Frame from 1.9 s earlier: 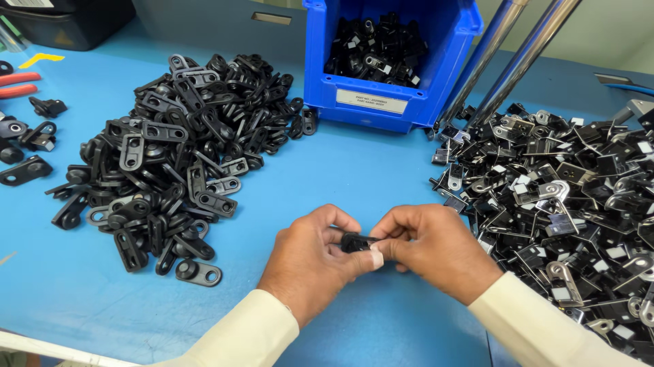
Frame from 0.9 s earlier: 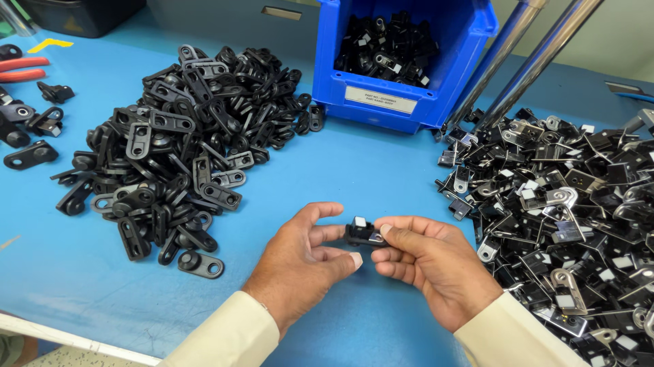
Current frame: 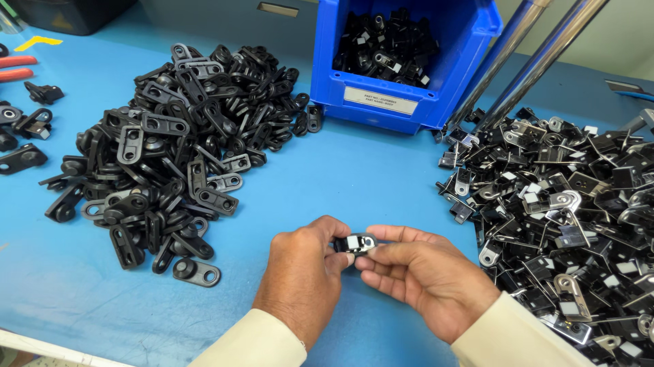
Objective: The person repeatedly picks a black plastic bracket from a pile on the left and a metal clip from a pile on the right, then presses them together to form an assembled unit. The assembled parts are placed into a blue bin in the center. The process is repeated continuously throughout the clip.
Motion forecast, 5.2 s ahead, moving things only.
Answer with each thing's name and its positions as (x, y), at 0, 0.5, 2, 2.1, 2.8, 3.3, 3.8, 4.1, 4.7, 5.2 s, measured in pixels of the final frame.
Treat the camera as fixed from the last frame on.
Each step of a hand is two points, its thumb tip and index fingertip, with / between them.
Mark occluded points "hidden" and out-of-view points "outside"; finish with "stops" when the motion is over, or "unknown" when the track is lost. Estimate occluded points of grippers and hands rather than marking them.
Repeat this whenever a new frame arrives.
black bracket with metal clip assembly: (356, 244) (370, 137) hidden hidden hidden hidden hidden hidden hidden hidden
black plastic bracket: (216, 201) (216, 201) (342, 262) (343, 265) (347, 277) (345, 287) (348, 270) (342, 258) (343, 257) (340, 266)
metal clip with black block: (460, 210) hidden (411, 221) (404, 215) (354, 267) (346, 271) (348, 262) (343, 264) (342, 260) (334, 262)
left hand: (346, 252)/(349, 229) (299, 254)/(297, 228) (333, 244)/(327, 252) (336, 246)/(331, 254) (328, 257)/(325, 266) (327, 254)/(325, 262) (331, 276)/(326, 273) (340, 275)/(330, 247) (332, 278)/(330, 262) (338, 276)/(335, 250)
right hand: (380, 247)/(373, 238) (395, 148)/(392, 141) (401, 221)/(417, 211) (392, 225)/(401, 208) (347, 272)/(362, 247) (348, 283)/(345, 250) (341, 261)/(347, 252) (354, 255)/(354, 262) (345, 250)/(347, 257) (348, 259)/(350, 274)

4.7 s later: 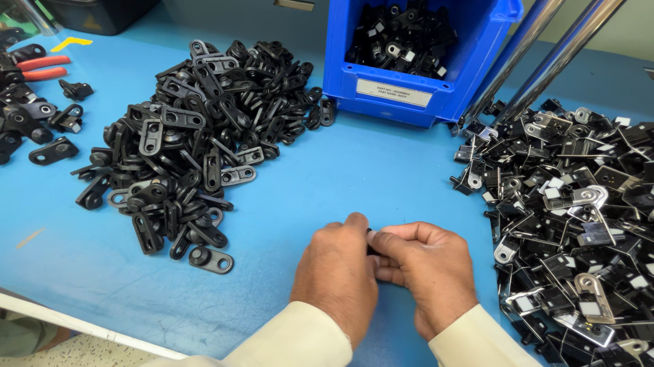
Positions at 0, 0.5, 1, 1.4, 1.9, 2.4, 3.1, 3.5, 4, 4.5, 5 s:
black plastic bracket: (370, 243) (366, 251) (366, 249) (363, 240) (354, 227) (356, 239) (330, 224) (330, 230) (345, 229) (347, 227) hidden
metal clip with black block: (372, 241) (363, 243) (366, 244) (361, 234) (349, 225) (358, 239) (331, 224) (334, 231) (345, 221) (344, 223) hidden
left hand: (362, 258)/(361, 242) (370, 256)/(365, 231) (368, 253)/(364, 227) (364, 249)/(361, 223) (358, 229)/(342, 214) (351, 229)/(353, 232) (319, 220)/(321, 224) (336, 231)/(324, 229) (338, 259)/(335, 222) (324, 266)/(321, 233) (216, 206)/(217, 188)
right hand: (375, 231)/(377, 239) (378, 240)/(380, 256) (382, 243)/(383, 242) (377, 250)/(372, 264) (371, 245)/(369, 233) (377, 232)/(373, 246) (365, 225)/(351, 241) (348, 241)/(346, 250) (369, 222)/(361, 223) (357, 215)/(349, 211) (362, 252)/(355, 245)

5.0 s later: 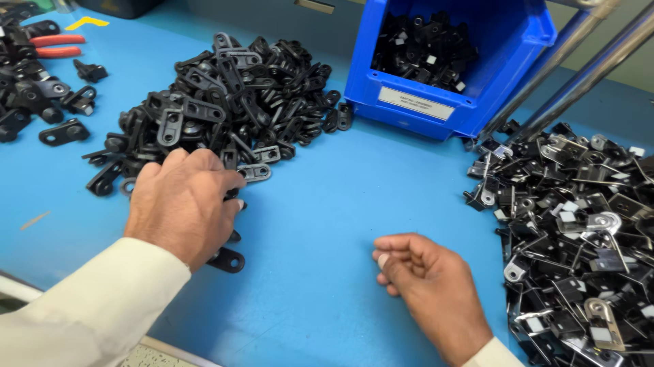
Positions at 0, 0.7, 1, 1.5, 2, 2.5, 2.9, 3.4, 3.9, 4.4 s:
black plastic bracket: (229, 166) (357, 254) (356, 251) (360, 252) (360, 251) (370, 252) (375, 260) (371, 256) (382, 257) (378, 254)
metal clip with black block: (481, 197) (479, 198) (467, 200) (413, 233) (396, 220) (388, 234) (383, 246) (378, 250) (388, 243) (387, 248)
left hand: (237, 203)/(239, 185) (345, 260)/(358, 231) (341, 236)/(336, 218) (352, 246)/(347, 243) (350, 242)/(342, 246) (356, 238)/(351, 246) (361, 248)/(358, 251) (364, 253)/(356, 247) (376, 253)/(378, 235) (383, 253)/(364, 232)
right hand: (378, 262)/(371, 254) (475, 216)/(469, 196) (459, 214)/(458, 199) (415, 251)/(406, 216) (395, 232)/(393, 202) (383, 245)/(389, 221) (382, 259)/(389, 227) (382, 263)/(375, 234) (390, 250)/(390, 233) (390, 241)/(389, 236)

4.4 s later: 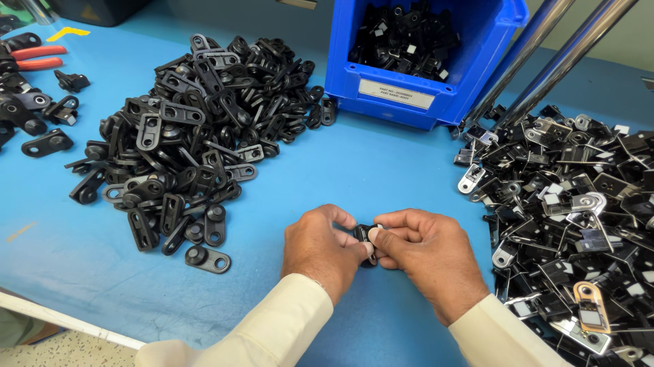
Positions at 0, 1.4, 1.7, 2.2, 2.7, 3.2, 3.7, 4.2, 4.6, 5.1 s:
black plastic bracket: (366, 246) (371, 242) (374, 246) (365, 231) (367, 227) (387, 248) (382, 244) (395, 240) (389, 239) (381, 246)
metal clip with black block: (373, 240) (368, 233) (371, 240) (363, 226) (362, 225) (390, 247) (388, 245) (395, 239) (394, 240) (387, 246)
left hand: (367, 245)/(349, 225) (376, 245)/(365, 219) (377, 253)/(374, 225) (373, 239)/(361, 216) (378, 231)/(357, 214) (379, 236)/(380, 244) (389, 240)/(374, 234) (391, 232)/(385, 237) (392, 236)/(378, 232) (389, 245)/(371, 241)
right hand: (374, 232)/(375, 228) (388, 229)/(385, 245) (389, 234)/(388, 246) (381, 249)/(378, 256) (387, 248)/(382, 237) (410, 242)/(404, 253) (411, 241)/(397, 250) (404, 240)/(395, 251) (411, 243)/(400, 250) (408, 246)/(401, 252)

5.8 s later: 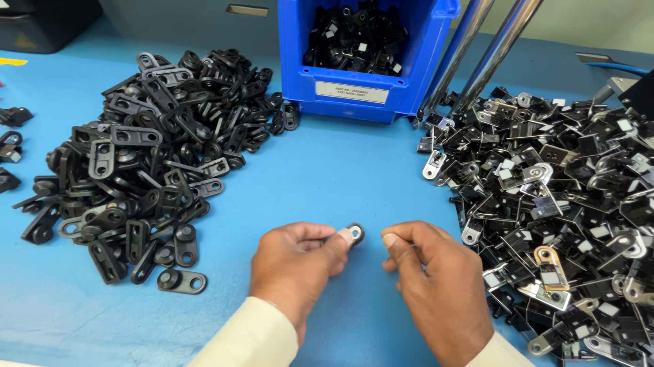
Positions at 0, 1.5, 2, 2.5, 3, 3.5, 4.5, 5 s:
black plastic bracket: hidden hidden hidden hidden (176, 191) (328, 217) (331, 250) (333, 250)
metal clip with black block: (433, 165) (433, 165) (433, 165) (433, 165) (433, 165) (410, 167) (381, 184) (363, 206)
left hand: (357, 231)/(341, 242) (343, 225)/(358, 245) (350, 251)/(344, 235) (196, 217)/(196, 204) (176, 208)/(160, 190) (323, 221)/(307, 218) (319, 242)/(313, 229) (318, 241)/(317, 242)
right hand: (389, 239)/(385, 237) (381, 229)/(374, 232) (373, 234)/(367, 239) (373, 139)/(372, 135) (400, 203)/(398, 199) (415, 170)/(414, 163) (381, 189)/(389, 169) (361, 215)/(362, 191)

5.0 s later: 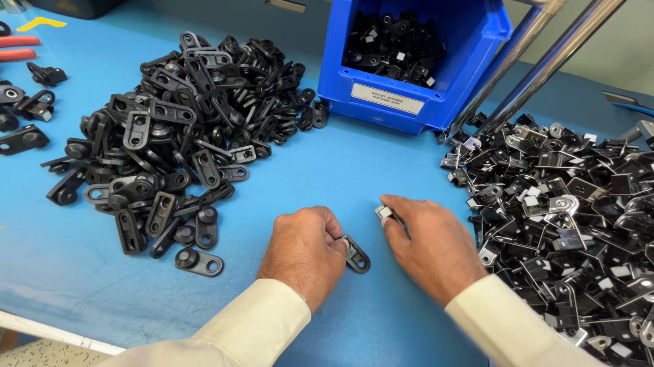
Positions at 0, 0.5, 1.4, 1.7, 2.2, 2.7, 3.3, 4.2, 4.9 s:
black plastic bracket: (354, 254) (358, 253) (352, 252) (356, 253) (362, 247) (368, 243) (370, 242) (366, 243) (364, 246)
metal clip with black block: (386, 214) (372, 230) (362, 246) (360, 244) (367, 233) (374, 228) (378, 232) (371, 230) (370, 229)
left hand: (340, 243)/(338, 243) (343, 242)/(337, 244) (342, 249)/(335, 244) (340, 251)/(340, 244) (347, 232)/(350, 226) (375, 240)/(353, 227) (370, 248)/(359, 229) (360, 241)/(343, 246) (349, 245)/(348, 208)
right hand: (384, 223)/(386, 199) (369, 245)/(374, 220) (365, 262)/(355, 233) (358, 254)/(355, 236) (357, 242)/(365, 224) (374, 234)/(368, 223) (375, 235)/(366, 219) (368, 241)/(368, 225) (368, 239)/(361, 221)

